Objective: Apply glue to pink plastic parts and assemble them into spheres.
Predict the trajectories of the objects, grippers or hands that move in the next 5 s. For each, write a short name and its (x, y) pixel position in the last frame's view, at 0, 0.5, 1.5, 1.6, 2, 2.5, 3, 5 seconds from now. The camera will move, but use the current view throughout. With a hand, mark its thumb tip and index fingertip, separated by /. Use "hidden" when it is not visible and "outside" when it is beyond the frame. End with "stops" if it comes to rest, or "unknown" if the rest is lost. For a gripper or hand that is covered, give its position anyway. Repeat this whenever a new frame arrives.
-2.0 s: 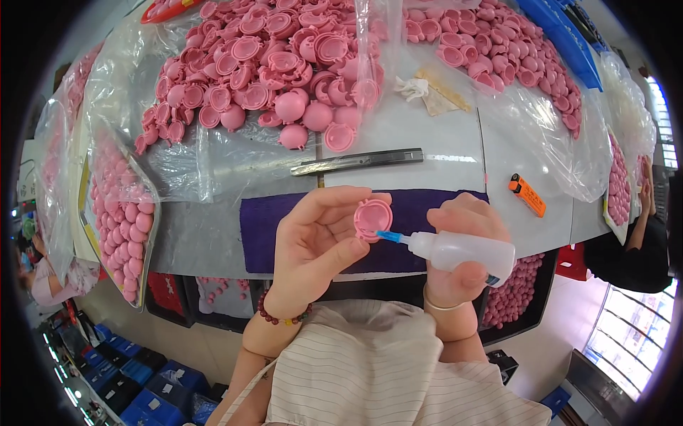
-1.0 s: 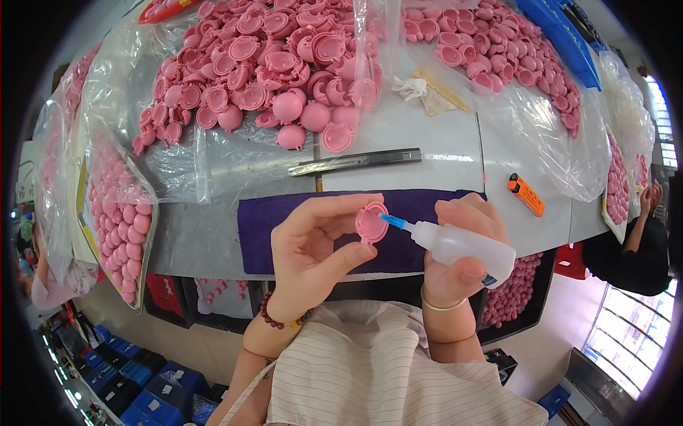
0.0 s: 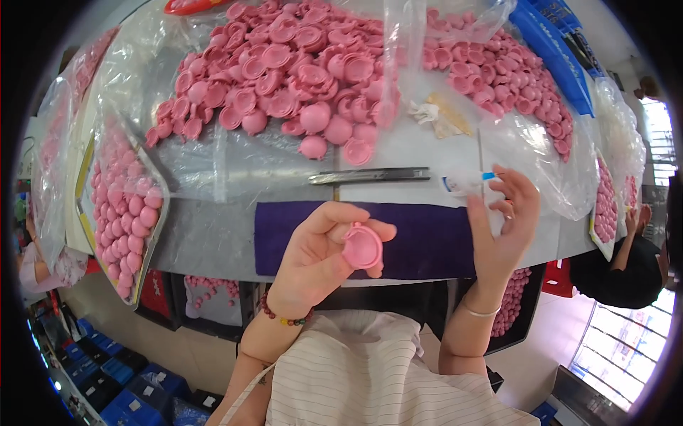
glue bottle with blue nozzle: (463, 183) (463, 183) (463, 183) (463, 183) (463, 183) (463, 183) (466, 240) (442, 263)
pink plastic half shell: (362, 248) (364, 247) (397, 250) (398, 255) (398, 255) (389, 258) (366, 270) hidden
small pink plastic dome: hidden hidden (427, 265) (413, 257) (408, 255) (397, 256) (364, 263) hidden
left hand: (342, 266)/(358, 212) (348, 267)/(359, 217) (396, 276)/(391, 229) (395, 280)/(395, 235) (400, 282)/(402, 236) (396, 283)/(396, 238) (362, 299)/(367, 249) (388, 269)/(377, 238)
right hand: (474, 194)/(503, 174) (505, 115)/(508, 95) (425, 274)/(432, 245) (413, 265)/(423, 236) (401, 269)/(416, 242) (457, 212)/(499, 176) (469, 252)/(459, 215) (451, 280)/(418, 252)

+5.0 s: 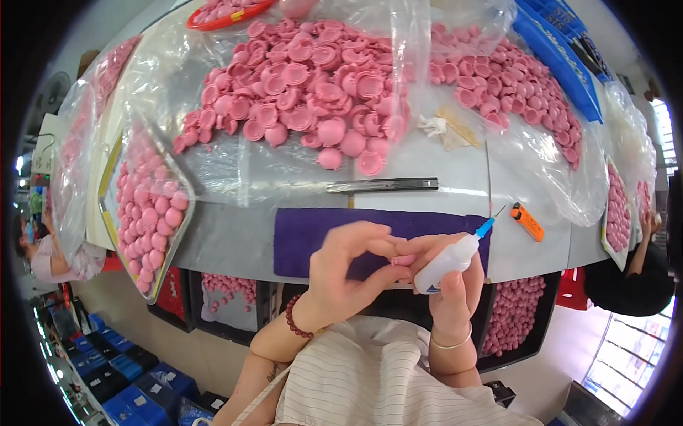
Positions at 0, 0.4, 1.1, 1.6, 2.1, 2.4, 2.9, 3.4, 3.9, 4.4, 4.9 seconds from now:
glue bottle with blue nozzle: (448, 263) (465, 258) (468, 261) (471, 260) (471, 258) (472, 258) (485, 182) (477, 186) stops
pink plastic half shell: (403, 261) (401, 254) (399, 236) (400, 238) (397, 237) (398, 234) (377, 242) (379, 243) (392, 246) (408, 250) (410, 256)
small pink plastic dome: hidden hidden hidden hidden hidden hidden hidden hidden (484, 252) (450, 260) (422, 255)
left hand: (402, 272)/(392, 240) (406, 286)/(405, 232) (395, 252)/(391, 211) (394, 254)/(391, 212) (393, 260)/(393, 217) (395, 257)/(392, 216) (357, 252)/(377, 203) (367, 263)/(374, 216) (382, 266)/(384, 217) (403, 270)/(407, 227) (408, 273)/(412, 232)
right hand: (457, 280)/(430, 255) (465, 272)/(453, 231) (482, 290)/(451, 233) (482, 280)/(454, 228) (476, 274)/(455, 227) (473, 275)/(455, 226) (485, 195)/(505, 175) (549, 126)/(557, 108) (500, 247)/(501, 235) (444, 268)/(454, 238) (417, 268)/(426, 238)

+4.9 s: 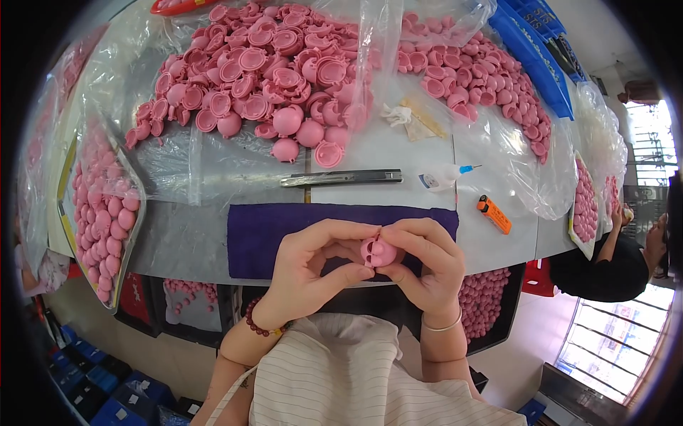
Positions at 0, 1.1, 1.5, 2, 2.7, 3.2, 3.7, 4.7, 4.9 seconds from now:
glue bottle with blue nozzle: (440, 177) (477, 200) (435, 221) (440, 227) (426, 230) (426, 233) (425, 234) (409, 281) (405, 260)
pink plastic half shell: (370, 252) (356, 262) (340, 262) (251, 313) hidden hidden hidden hidden hidden
small pink plastic dome: (383, 251) (360, 257) (337, 256) (246, 308) hidden hidden hidden hidden hidden
left hand: (369, 271)/(372, 227) (369, 290)/(362, 241) (348, 302)/(343, 227) (252, 331)/(247, 282) (103, 193)/(93, 182) (89, 176)/(75, 161) (92, 176)/(85, 157) (364, 268)/(364, 236) (360, 272)/(364, 222)
right hand: (378, 265)/(387, 234) (455, 205)/(467, 181) (438, 225)/(431, 205) (440, 227)/(435, 207) (423, 233)/(421, 209) (419, 235)/(418, 212) (419, 236)/(417, 215) (411, 296)/(393, 264) (417, 277)/(394, 243)

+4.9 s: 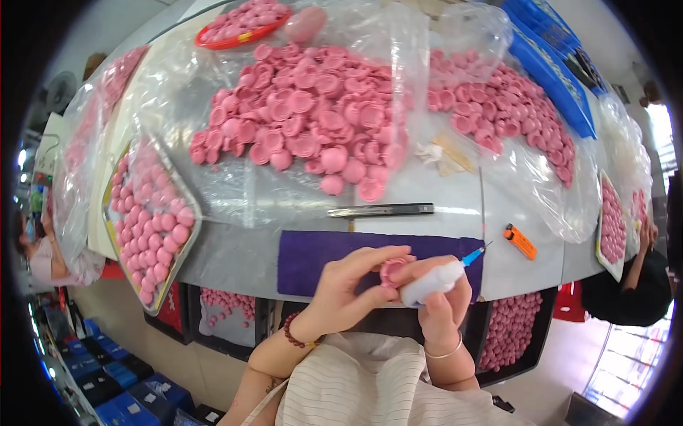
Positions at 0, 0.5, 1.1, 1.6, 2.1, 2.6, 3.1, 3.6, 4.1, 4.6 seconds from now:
glue bottle with blue nozzle: (432, 283) (469, 283) (464, 285) (463, 278) (491, 262) (477, 202) stops
pink plastic half shell: (394, 273) (392, 262) (393, 265) (390, 263) (383, 261) (367, 266) (347, 236) hidden hidden hidden
left hand: (394, 294)/(399, 250) (389, 279)/(387, 244) (391, 281)/(387, 245) (388, 282)/(381, 247) (379, 276)/(371, 241) (359, 277)/(366, 244) (317, 251)/(338, 226) (341, 229)/(345, 195) (352, 243)/(348, 202) (360, 257)/(354, 211)
right hand: (441, 298)/(424, 269) (469, 291)/(449, 253) (456, 296)/(443, 256) (456, 281)/(446, 250) (495, 281)/(491, 247) (566, 193)/(574, 187) (520, 216)/(520, 209) (446, 235)/(452, 232) (406, 218)/(412, 216) (425, 217)/(436, 223)

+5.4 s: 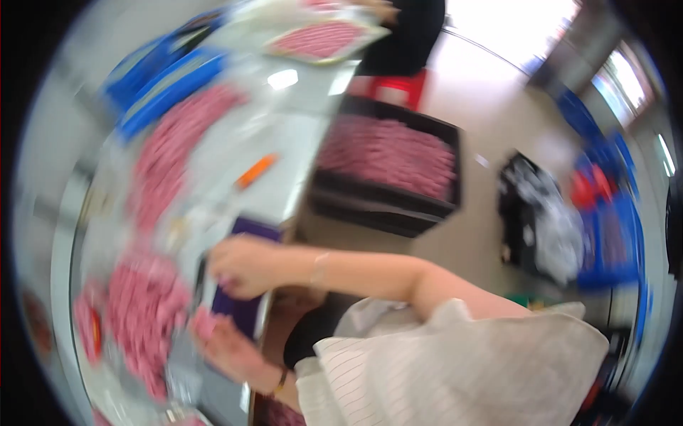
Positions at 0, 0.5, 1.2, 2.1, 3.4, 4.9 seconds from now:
glue bottle with blue nozzle: (194, 229) (194, 229) (194, 229) (199, 222) (211, 269) (197, 275)
pink plastic half shell: (206, 323) (220, 324) (226, 311) (230, 324) hidden hidden
small pink plastic dome: (227, 282) (226, 281) (230, 302) (227, 321) hidden hidden
left hand: (213, 332)/(190, 323) (226, 334)/(208, 321) (237, 317)/(215, 306) (241, 326)/(219, 313) outside (228, 315)/(209, 300)
right hand: (232, 289)/(222, 282) (235, 282)/(219, 274) (242, 302)/(219, 298) (215, 223)/(206, 196) (221, 261)/(214, 246) (217, 270)/(207, 265)

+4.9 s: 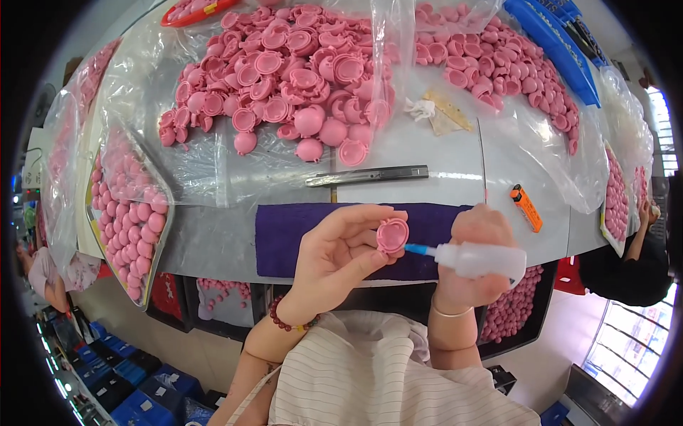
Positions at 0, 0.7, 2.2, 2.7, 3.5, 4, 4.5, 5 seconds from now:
glue bottle with blue nozzle: (480, 260) (472, 252) (475, 171) stops
pink plastic half shell: (392, 235) (394, 238) (365, 227) (400, 230) (419, 247) (430, 261) (400, 252) (401, 260)
small pink plastic dome: hidden hidden hidden (457, 243) (432, 245) (444, 257) (412, 254) (412, 261)
left hand: (385, 256)/(391, 213) (391, 257)/(385, 211) (348, 242)/(357, 197) (388, 248)/(403, 200) (414, 261)/(419, 229) (421, 275)/(427, 242) (396, 269)/(397, 231) (397, 279)/(398, 240)
right hand: (488, 288)/(458, 220) (486, 285)/(452, 223) (536, 96)/(545, 86) (452, 249)/(457, 230) (425, 249)/(432, 221) (430, 261)/(443, 231) (413, 262)/(417, 237) (410, 267)/(416, 246)

